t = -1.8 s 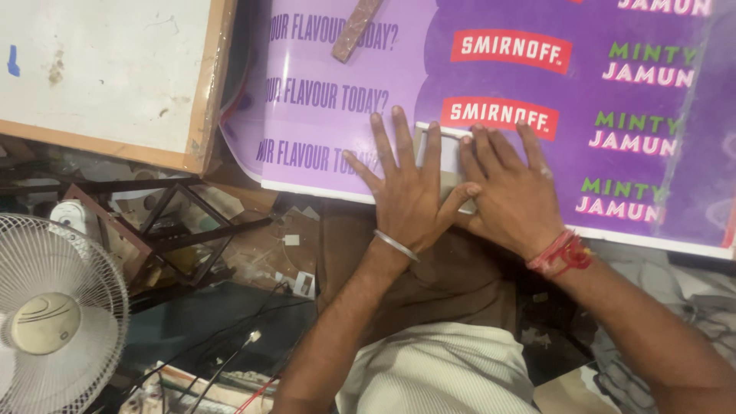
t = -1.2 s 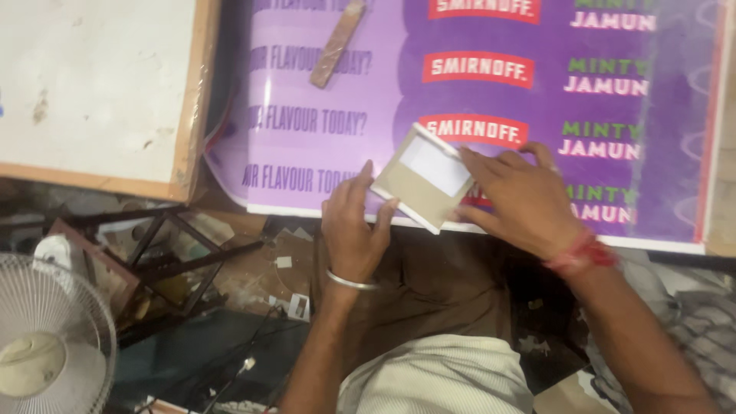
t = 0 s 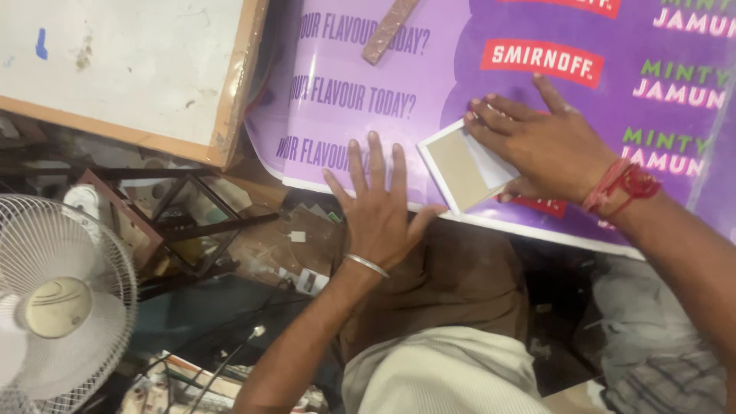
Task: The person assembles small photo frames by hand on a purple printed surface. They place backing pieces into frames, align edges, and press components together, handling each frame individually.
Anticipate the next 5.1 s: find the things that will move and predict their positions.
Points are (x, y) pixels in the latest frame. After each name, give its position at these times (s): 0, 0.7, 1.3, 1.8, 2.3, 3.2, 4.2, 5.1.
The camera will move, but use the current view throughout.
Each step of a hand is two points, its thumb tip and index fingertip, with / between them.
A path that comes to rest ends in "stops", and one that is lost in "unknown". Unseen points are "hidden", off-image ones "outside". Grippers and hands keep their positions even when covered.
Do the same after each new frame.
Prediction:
small white-edged cardboard frame: (469, 164) (450, 166) (443, 158) (435, 167) (446, 168) (434, 168) outside hidden
small white-edged cardboard frame: hidden hidden hidden (688, 117) (688, 117) (688, 117) (699, 123) (485, 194)
left hand: (450, 204)/(395, 140) (502, 185)/(457, 119) (426, 183)/(395, 153) (409, 168)/(413, 135) (465, 181)/(391, 116) (418, 187)/(373, 112) (522, 181)/(541, 106) (497, 214)/(468, 143)
right hand: (511, 197)/(467, 121) (460, 212)/(489, 115) (461, 209)/(474, 175) (477, 209)/(424, 108) (459, 214)/(449, 125) (434, 218)/(464, 132) (630, 166)/(681, 139) (478, 214)/(491, 146)

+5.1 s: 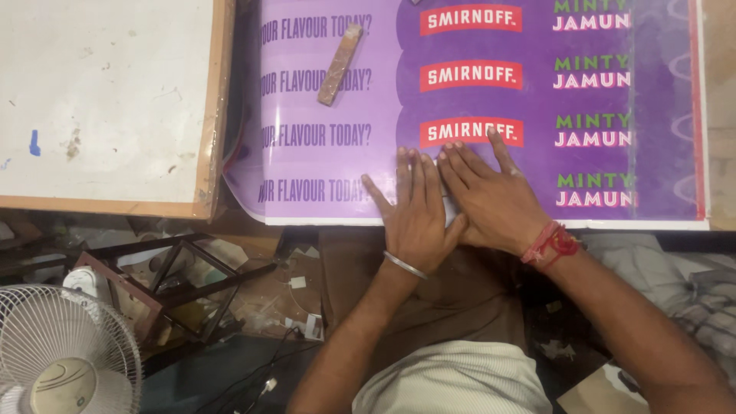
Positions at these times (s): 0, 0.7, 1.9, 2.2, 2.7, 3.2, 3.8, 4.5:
small white-edged cardboard frame: (451, 198) (433, 203) (434, 207) (431, 204) (420, 189) (425, 188) (429, 183) (426, 180)
left hand: (467, 214)/(425, 156) (424, 209)/(368, 167) (392, 183)/(394, 176) (391, 186)/(384, 169) (393, 201)/(369, 169) (430, 190)/(396, 148) (440, 179)/(402, 150) (389, 197)/(351, 165)
right hand: (451, 218)/(446, 155) (441, 247)/(445, 167) (460, 260)/(406, 177) (433, 258)/(419, 171) (447, 253)/(449, 209) (449, 227)/(429, 155) (456, 210)/(442, 155) (438, 214)/(447, 164)

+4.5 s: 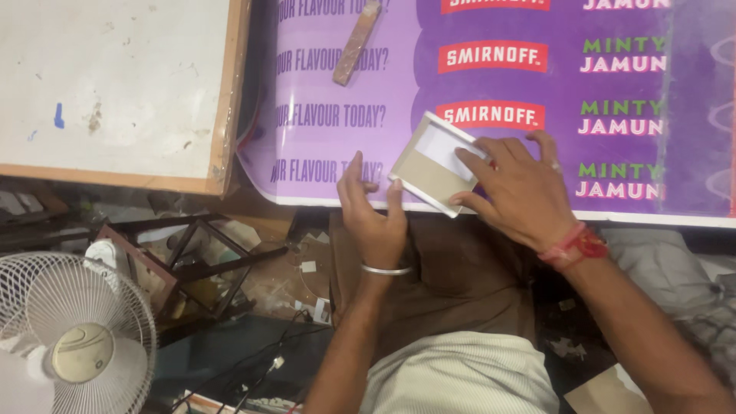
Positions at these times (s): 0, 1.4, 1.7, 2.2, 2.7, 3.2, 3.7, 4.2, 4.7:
small white-edged cardboard frame: (440, 164) (429, 159) (424, 172) (465, 157) (441, 175) (435, 173) (436, 175) (443, 180) outside
small white-edged cardboard frame: hidden (630, 67) (630, 67) (630, 67) (630, 67) (630, 67) (630, 67) (630, 67) (598, 83)
left hand: (402, 181)/(365, 146) (383, 194)/(362, 161) (385, 171)/(362, 144) (431, 143)/(437, 93) (414, 191)/(408, 177) (403, 172)/(406, 131) (423, 178)/(380, 135) (426, 229)/(420, 148) (495, 89)/outside
right hand: (451, 199)/(463, 149) (444, 193)/(453, 129) (448, 220)/(457, 191) (466, 190)/(529, 99) (494, 166)/(485, 140) (463, 221)/(452, 138) (458, 223)/(450, 141) (440, 232)/(449, 151) (580, 131)/(576, 127)

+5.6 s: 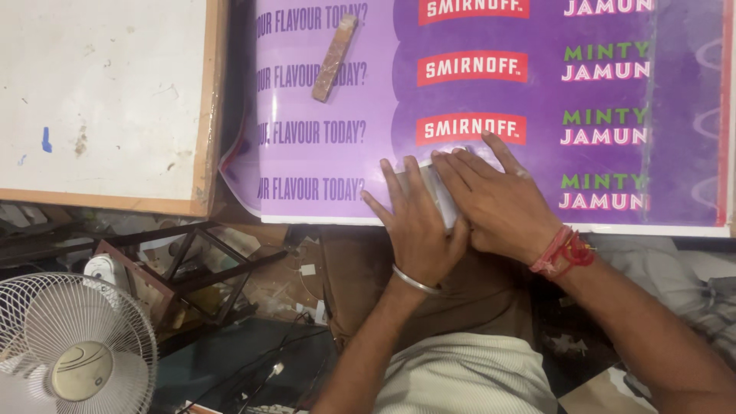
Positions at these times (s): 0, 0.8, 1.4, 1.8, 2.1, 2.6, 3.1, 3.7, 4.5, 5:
small white-edged cardboard frame: (449, 195) (429, 195) (421, 166) (428, 161) (426, 163) (423, 163) (413, 168) (421, 168) (415, 150) (441, 160)
left hand: (462, 212)/(411, 166) (446, 201)/(407, 158) (398, 213)/(365, 187) (402, 138)/(403, 114) (433, 170)/(383, 133) (430, 156)/(399, 123) (377, 182)/(354, 135) (360, 171)/(379, 140) (418, 194)/(364, 160) (393, 152)/(396, 105)
right hand: (473, 212)/(442, 158) (448, 232)/(437, 163) (445, 223)/(454, 179) (450, 205)/(430, 106) (455, 205)/(434, 126) (441, 207)/(435, 124) (454, 219)/(459, 164) (462, 205)/(407, 132) (429, 208)/(457, 151) (450, 209)/(455, 95)

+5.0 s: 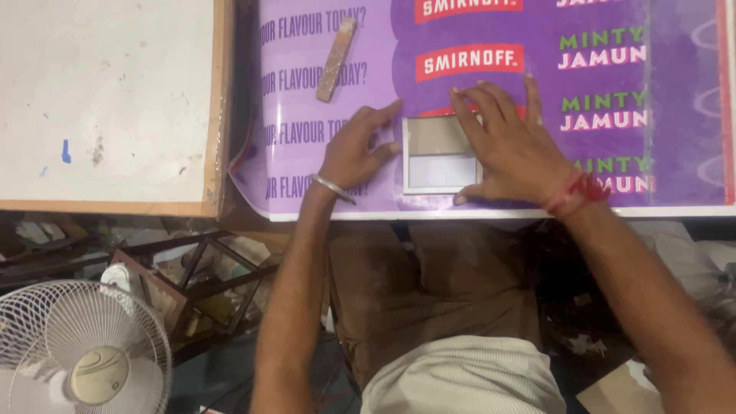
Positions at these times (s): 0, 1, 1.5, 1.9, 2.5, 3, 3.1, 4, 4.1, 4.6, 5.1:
small white-edged cardboard frame: (443, 154) (438, 163) (437, 167) (438, 165) (394, 77) hidden hidden hidden hidden hidden hidden
small cardboard frame with plain brown interior: hidden hidden hidden (677, 72) (677, 72) (484, 165) (454, 191) (432, 199) stops
left hand: (396, 150)/(397, 103) (395, 121)/(392, 103) (418, 123)/(416, 115) (448, 170)/(424, 120) (309, 139)/(333, 132) (380, 145)/(372, 125) (416, 157)/(405, 130) (464, 210)/(408, 161) (457, 212)/(394, 165) (446, 220)/(381, 167) (470, 221)/(414, 158)
right hand: (454, 202)/(454, 89) (446, 208)/(449, 126) (445, 212)/(449, 133) (446, 211)/(449, 135) (413, 161)/(402, 53) (492, 211)/(485, 188) (474, 236)/(463, 204) (443, 227)/(443, 156) (444, 233)/(443, 159) (439, 233)/(456, 165) (441, 224)/(457, 168)

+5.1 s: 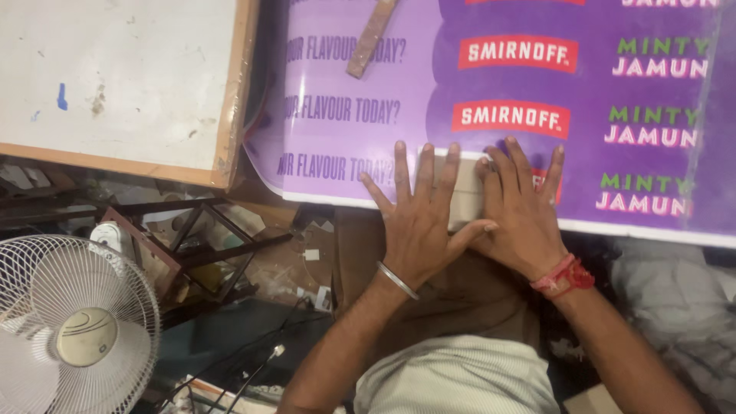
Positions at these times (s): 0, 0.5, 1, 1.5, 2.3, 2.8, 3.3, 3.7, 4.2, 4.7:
small cardboard frame with plain brown interior: (455, 191) (445, 177) (464, 158) (456, 167) (435, 179) (432, 187) (439, 172) (457, 151) (452, 164) (455, 171)
left hand: (494, 223)/(446, 151) (407, 210)/(365, 179) (418, 165)/(403, 141) (481, 184)/(419, 140) (388, 175)/(373, 134) (377, 196)/(389, 156) (385, 202)/(391, 161) (430, 213)/(425, 191) (407, 185)/(399, 199) (407, 193)/(399, 203)
right hand: (460, 222)/(486, 166) (452, 241)/(489, 165) (482, 235)/(485, 169) (479, 208)/(446, 119) (493, 219)/(476, 152) (476, 216)/(410, 145) (435, 208)/(439, 135) (441, 170)/(432, 124) (440, 181)/(425, 132) (446, 194)/(398, 152)

